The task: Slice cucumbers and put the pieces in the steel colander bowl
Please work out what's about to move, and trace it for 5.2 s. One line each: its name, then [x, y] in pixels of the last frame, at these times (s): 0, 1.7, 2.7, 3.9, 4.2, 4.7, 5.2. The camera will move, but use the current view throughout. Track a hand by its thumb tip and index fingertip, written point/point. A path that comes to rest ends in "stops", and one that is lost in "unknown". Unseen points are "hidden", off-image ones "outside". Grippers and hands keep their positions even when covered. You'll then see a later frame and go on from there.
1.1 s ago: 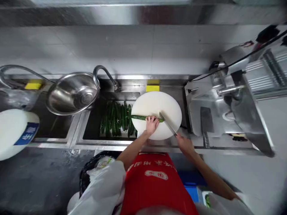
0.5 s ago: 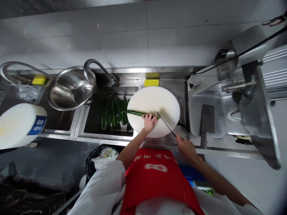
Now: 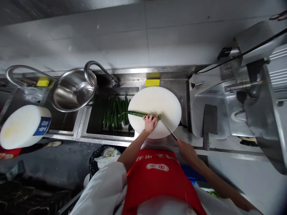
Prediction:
steel cleaver: [169, 130] [167, 122] [161, 123] [157, 123] [155, 121] [150, 120] [146, 119]
long green cucumber: [144, 115] [138, 118] [141, 115] [139, 114] [138, 114] [135, 114] [134, 113]
left hand: [157, 119]/[157, 118] [119, 127]/[121, 125] [153, 120]/[153, 116] [148, 117]/[149, 115] [143, 117]/[144, 115] [141, 116]/[142, 115] [139, 116]/[141, 114]
right hand: [180, 144]/[178, 140] [173, 135]/[175, 135] [174, 138]/[174, 134] [166, 137]/[167, 136] [165, 136]/[165, 133] [159, 134]/[160, 130] [155, 133]/[155, 130]

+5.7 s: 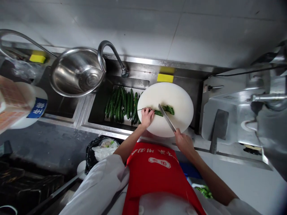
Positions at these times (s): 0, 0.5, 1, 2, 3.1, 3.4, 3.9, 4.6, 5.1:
steel cleaver: [167, 118] [160, 118] [158, 118] [153, 116] [163, 122] [164, 123] [159, 121] stops
long green cucumber: [152, 111] [149, 111] [145, 110] [142, 109] [149, 108] [150, 108] [152, 116] stops
left hand: [154, 113]/[155, 111] [152, 113]/[153, 111] [149, 112]/[151, 110] [142, 110]/[142, 109] [116, 124]/[117, 125] [151, 110]/[153, 109] [153, 118]/[154, 117] stops
right hand: [175, 134]/[177, 134] [170, 133]/[170, 131] [168, 135]/[168, 132] [163, 132]/[162, 127] [172, 136]/[174, 137] [172, 136]/[173, 137] [168, 135]/[169, 135] stops

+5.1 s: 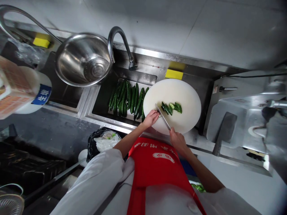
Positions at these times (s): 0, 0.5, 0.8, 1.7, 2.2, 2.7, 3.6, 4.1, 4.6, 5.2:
steel cleaver: [164, 118] [162, 116] [161, 115] [160, 115] [160, 116] [164, 118] [159, 123] [165, 120] [163, 119] [161, 118]
cucumber chunk: hidden hidden hidden hidden hidden hidden [163, 107] [155, 112] stops
left hand: [159, 117]/[161, 116] [158, 117]/[160, 116] [158, 117]/[160, 116] [157, 117]/[159, 116] [157, 117]/[159, 116] [157, 117]/[159, 116] [162, 109]/[167, 108] [156, 111]/[153, 111] [157, 115]/[159, 114] [156, 115]/[158, 114]
right hand: [171, 134]/[172, 134] [170, 132]/[170, 132] [170, 132]/[171, 131] [168, 129]/[170, 130] [169, 130]/[170, 131] [172, 132]/[174, 133] [171, 138]/[171, 137] [173, 135]/[173, 136] [172, 135]/[172, 135] [169, 132]/[170, 132]

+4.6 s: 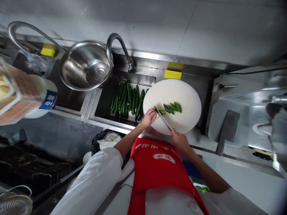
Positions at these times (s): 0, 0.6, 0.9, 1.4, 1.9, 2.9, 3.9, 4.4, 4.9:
steel cleaver: [163, 119] [161, 118] [161, 118] [159, 116] [159, 116] [155, 112] [158, 116] [155, 122] [162, 117]
cucumber chunk: hidden hidden hidden hidden hidden hidden hidden [166, 106] [155, 114]
left hand: [157, 115]/[158, 114] [156, 115]/[157, 114] [155, 115]/[157, 114] [155, 115]/[156, 114] [155, 115]/[157, 114] [153, 115]/[156, 114] [155, 94]/[155, 92] [165, 109]/[168, 105] [157, 114]/[154, 112]
right hand: [172, 134]/[173, 134] [170, 132]/[171, 131] [169, 132]/[170, 132] [166, 129]/[168, 128] [166, 130]/[167, 130] [163, 126]/[165, 127] [169, 131]/[170, 131] [165, 132]/[165, 132] [170, 132]/[171, 133]

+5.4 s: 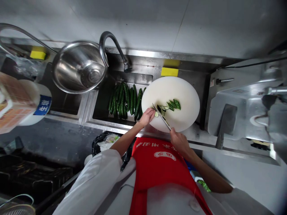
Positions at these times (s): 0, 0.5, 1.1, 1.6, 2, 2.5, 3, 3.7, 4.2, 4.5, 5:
steel cleaver: [162, 117] [158, 112] [156, 110] [155, 110] [157, 107] [154, 108] [148, 100] [147, 98] [147, 113] [154, 118] [158, 115]
left hand: [155, 113]/[157, 112] [155, 113]/[156, 112] [153, 114]/[155, 113] [153, 114]/[156, 113] [153, 114]/[155, 113] [153, 114]/[155, 113] [153, 114]/[155, 113] [153, 115]/[155, 115] [170, 104]/[173, 106] [169, 103]/[172, 105] [172, 112]/[175, 112]
right hand: [171, 132]/[170, 130] [167, 128]/[167, 127] [164, 125]/[166, 125] [163, 124]/[164, 125] [164, 121]/[166, 121] [162, 123]/[164, 123] [157, 116]/[158, 115] [156, 111]/[158, 111] [158, 124]/[159, 122] [164, 126]/[165, 125] [165, 126]/[166, 126]

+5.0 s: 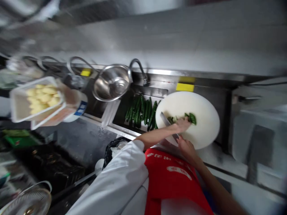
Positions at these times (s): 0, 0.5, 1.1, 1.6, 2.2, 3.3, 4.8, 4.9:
steel cleaver: [170, 127] [178, 124] [173, 127] [173, 130] [170, 126] [168, 124] [169, 130] [166, 131]
cucumber chunk: [187, 121] [162, 123] [168, 126] [168, 126] [168, 125] [166, 125] hidden hidden
left hand: [184, 126]/[187, 126] [167, 124]/[166, 121] [168, 126]/[169, 127] [168, 126]/[169, 126] [166, 127]/[169, 126] [165, 127]/[168, 126] [179, 110]/[178, 109] [187, 114]/[185, 112]
right hand: [177, 139]/[177, 139] [185, 139]/[185, 142] [183, 145]/[182, 143] [180, 146]/[181, 144] [178, 143]/[179, 142] [175, 142]/[176, 141] [177, 143]/[178, 142] [175, 144]/[176, 143]

